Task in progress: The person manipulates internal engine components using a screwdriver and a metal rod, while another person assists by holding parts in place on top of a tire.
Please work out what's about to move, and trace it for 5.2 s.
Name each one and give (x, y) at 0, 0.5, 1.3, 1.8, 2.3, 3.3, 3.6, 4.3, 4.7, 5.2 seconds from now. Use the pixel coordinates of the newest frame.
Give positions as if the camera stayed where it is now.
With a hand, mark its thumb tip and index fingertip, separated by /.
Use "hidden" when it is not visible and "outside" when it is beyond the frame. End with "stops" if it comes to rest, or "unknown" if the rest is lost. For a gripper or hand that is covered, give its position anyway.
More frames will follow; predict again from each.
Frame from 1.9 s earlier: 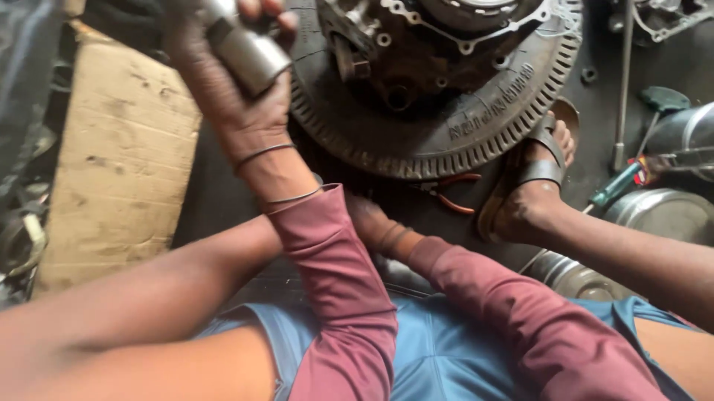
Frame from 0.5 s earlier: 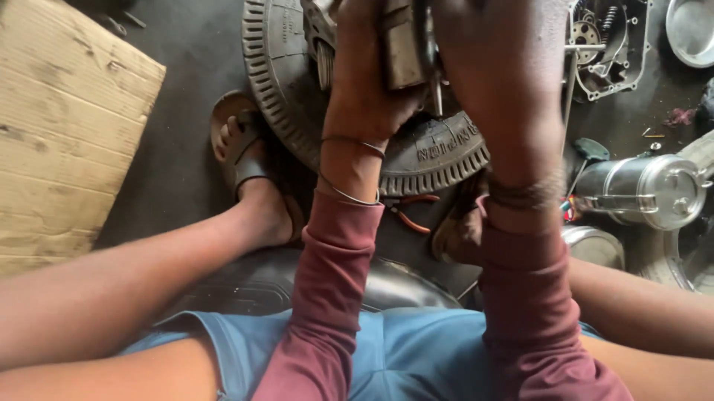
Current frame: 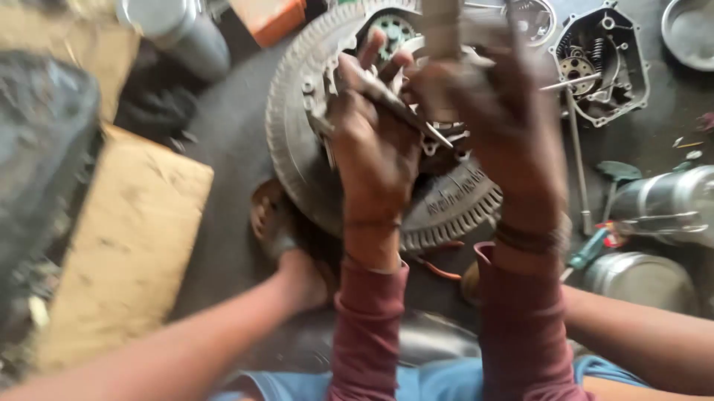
hollow steel cylinder: (442, 30) (540, 109) (674, 216) (657, 204) (572, 99) (668, 185) outside (539, 164) (709, 226) (637, 188)
thin steel punch rod: (396, 105) (500, 96) (492, 89) (490, 94) (486, 98) (486, 97) (479, 94) (489, 93) (486, 92) (483, 104)
left hand: (346, 67)/(382, 42) (559, 109)/(527, 113) (544, 97)/(522, 104) (540, 94)/(517, 103) (519, 106)/(521, 101) (519, 100)/(516, 102) (514, 106)/(503, 110) (507, 110)/(511, 109) (503, 108)/(510, 104) (508, 110)/(508, 115)
right hand: (452, 84)/(448, 50) (689, 179)/outside (673, 198)/(696, 186) (681, 203)/(684, 178) (687, 170)/(666, 136) outside/(696, 162) outside (511, 176)/(552, 153) (555, 211)/(587, 192) (592, 195)/(608, 182)

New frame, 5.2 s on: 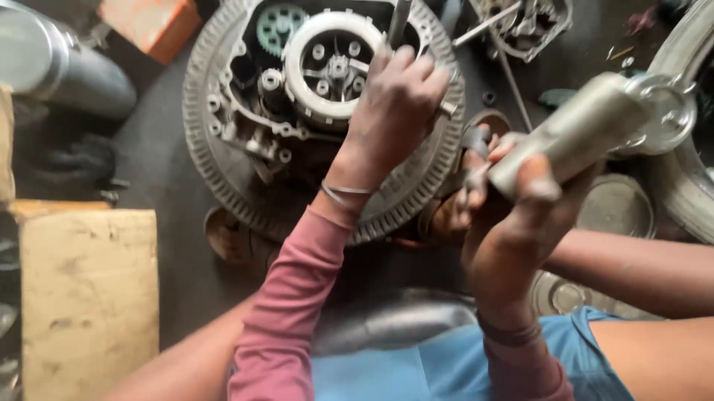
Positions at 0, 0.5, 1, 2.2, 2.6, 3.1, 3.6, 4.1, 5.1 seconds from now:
hollow steel cylinder: (569, 136) (509, 136) (606, 164) (470, 115) (615, 167) (557, 115) (517, 93) (475, 104) (488, 104)
thin steel punch rod: (403, 87) (401, 84) (402, 84) (402, 81) (397, 75) (412, 75) (412, 78) (407, 87) (408, 67)
left hand: (431, 83)/(431, 89) (428, 91)/(427, 90) (428, 87)/(430, 84) (454, 66)/(432, 77) (438, 70)/(424, 73) (486, 81)/(443, 68) (470, 77)/(437, 72) (467, 89)/(440, 68) (474, 45)/outside
right hand: (523, 159)/(543, 134) (474, 152)/(488, 134) (482, 172)/(499, 138) (466, 135)/(486, 99) (506, 177)/(530, 169) (550, 133)/(543, 115) (508, 131)/(511, 102) (504, 146)/(522, 117) (487, 124)/(489, 99)

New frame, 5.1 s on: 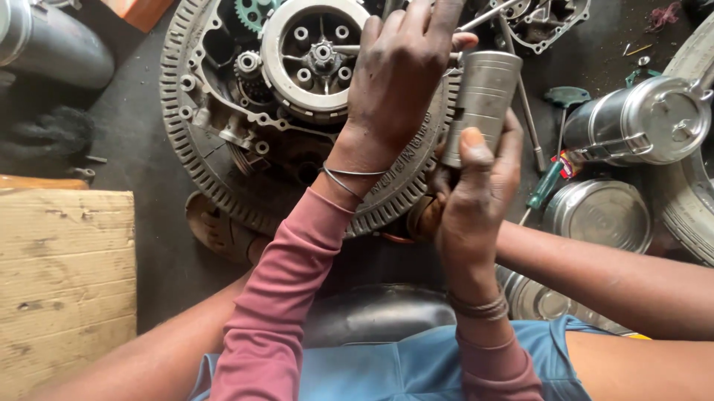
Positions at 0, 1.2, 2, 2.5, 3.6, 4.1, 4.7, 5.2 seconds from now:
hollow steel cylinder: (482, 106) (626, 95) (654, 125) (610, 51) (451, 96) (636, 86) (659, 68) outside
thin steel punch rod: (398, 53) (396, 40) (394, 48) (392, 41) (383, 61) (385, 59) (387, 58) (372, 84)
left hand: (475, 33)/outside (459, 12)/outside (419, 16)/outside (416, 19)/(422, 2) (401, 24)/(407, 8) unknown
right hand: (478, 131)/(485, 99) (639, 138)/(595, 129) (686, 157)/(629, 141) (600, 127)/(601, 92) (479, 118)/(454, 118) (676, 144)/(607, 128) (640, 122)/(608, 103) (641, 223)/(636, 199)

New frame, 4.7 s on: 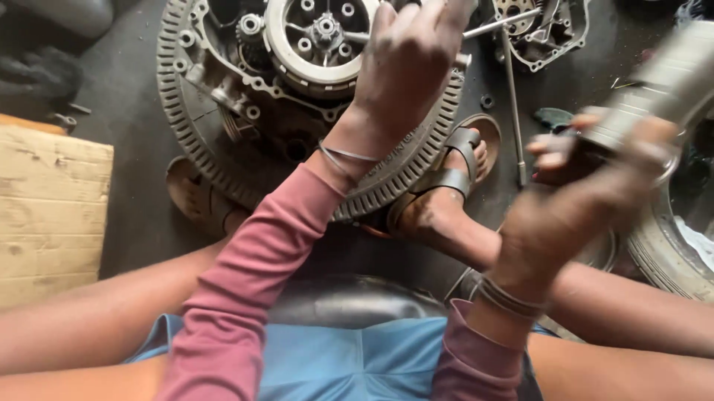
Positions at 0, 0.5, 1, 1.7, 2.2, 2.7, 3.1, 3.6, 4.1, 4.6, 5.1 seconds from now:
hollow steel cylinder: (653, 89) outside (509, 207) (485, 175) (481, 221) (486, 175) (547, 189) (468, 128) (572, 166) (516, 146) (588, 233)
thin steel punch rod: (404, 48) (387, 68) (376, 92) (377, 82) (384, 82) (380, 79) (409, 67) (403, 52) (406, 52) (401, 67) (404, 56)
left hand: (434, 33)/outside (429, 66)/(452, 51) (417, 87)/(436, 79) (414, 77)/(428, 67) (424, 79)/(440, 70) (423, 75)/(444, 48) (445, 56)/(454, 46) (440, 45)/(457, 22) (432, 49)/(457, 25) (426, 45)/(444, 27) (439, 51)/(444, 49)
right hand: (631, 136)/(603, 118) (624, 224)/(620, 205) (435, 205)/(472, 184) (416, 173)/(461, 146) (408, 189)/(425, 201) (418, 176)/(463, 160) (468, 183)/(505, 168) (432, 146)/(461, 120) (458, 156)/(478, 138) (464, 155)/(485, 135) (521, 184)/(503, 166)

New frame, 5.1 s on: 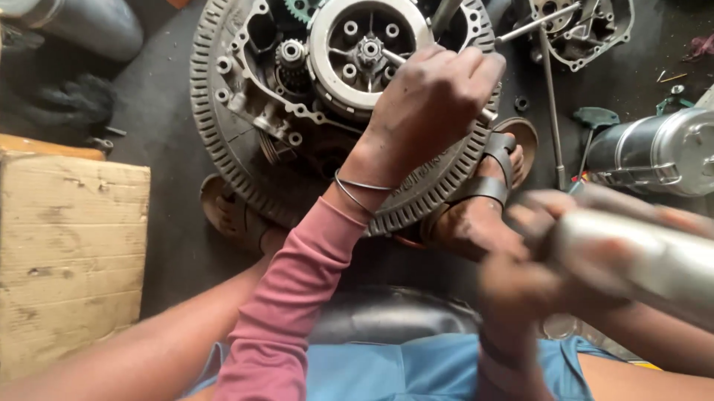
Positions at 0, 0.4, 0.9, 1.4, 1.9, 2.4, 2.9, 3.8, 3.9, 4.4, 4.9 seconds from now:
hollow steel cylinder: (638, 265) (658, 224) (596, 182) (505, 139) (535, 144) (676, 88) (683, 158) (676, 117) (652, 173) (646, 135) (660, 322)
thin steel punch rod: (437, 84) (432, 87) (431, 88) (430, 85) (431, 82) (430, 69) (436, 66) (438, 54) (435, 64) (429, 92) (406, 119)
left hand: (473, 77)/(478, 76) (467, 78)/(470, 82) (460, 80)/(469, 80) (462, 77)/(476, 62) (458, 71)/(481, 51) (456, 64)/(477, 53) (462, 59)/(484, 37) (464, 42)/(484, 4) (462, 43)/(480, 18) (466, 69)/(478, 45) (450, 123)/(457, 118)
right hand: (564, 213)/(543, 192) (545, 192)/(568, 166) (498, 166)/(537, 149) (486, 149)/(506, 138) (510, 159)/(516, 138) (614, 135)/(599, 119) (702, 175)/(661, 152) (631, 152)/(598, 136) (631, 149)/(592, 132) (656, 162)/(623, 132) (548, 263)/(627, 226)

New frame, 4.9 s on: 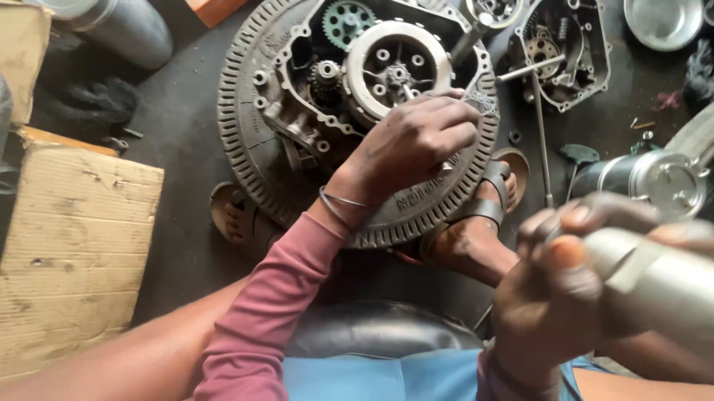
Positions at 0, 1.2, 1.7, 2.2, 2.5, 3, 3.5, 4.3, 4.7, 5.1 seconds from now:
hollow steel cylinder: (653, 284) (467, 185) (547, 277) (527, 227) (574, 256) (561, 304) (608, 266) (595, 221) (517, 178) (492, 168)
thin steel punch rod: (426, 127) (431, 117) (443, 115) (441, 119) (435, 113) (433, 113) (446, 112) (442, 108) (452, 109) (446, 97)
left hand: (465, 132)/(471, 128) (460, 133)/(469, 128) (472, 117)/(477, 119) (477, 130)/(487, 126) (475, 116)/(480, 114) (466, 110)/(478, 109) (477, 104)/(480, 112) (469, 105)/(470, 115) (477, 106)/(481, 109) (475, 94)/(475, 102)
right hand: (560, 238)/(622, 211) (437, 190)/(477, 186) (474, 214)/(522, 199) (481, 208)/(517, 206) (502, 222)/(536, 213) (476, 235)/(528, 226) (535, 228)/(584, 225) (525, 219)/(559, 205) (475, 198)/(477, 187) (453, 178)/(475, 168)

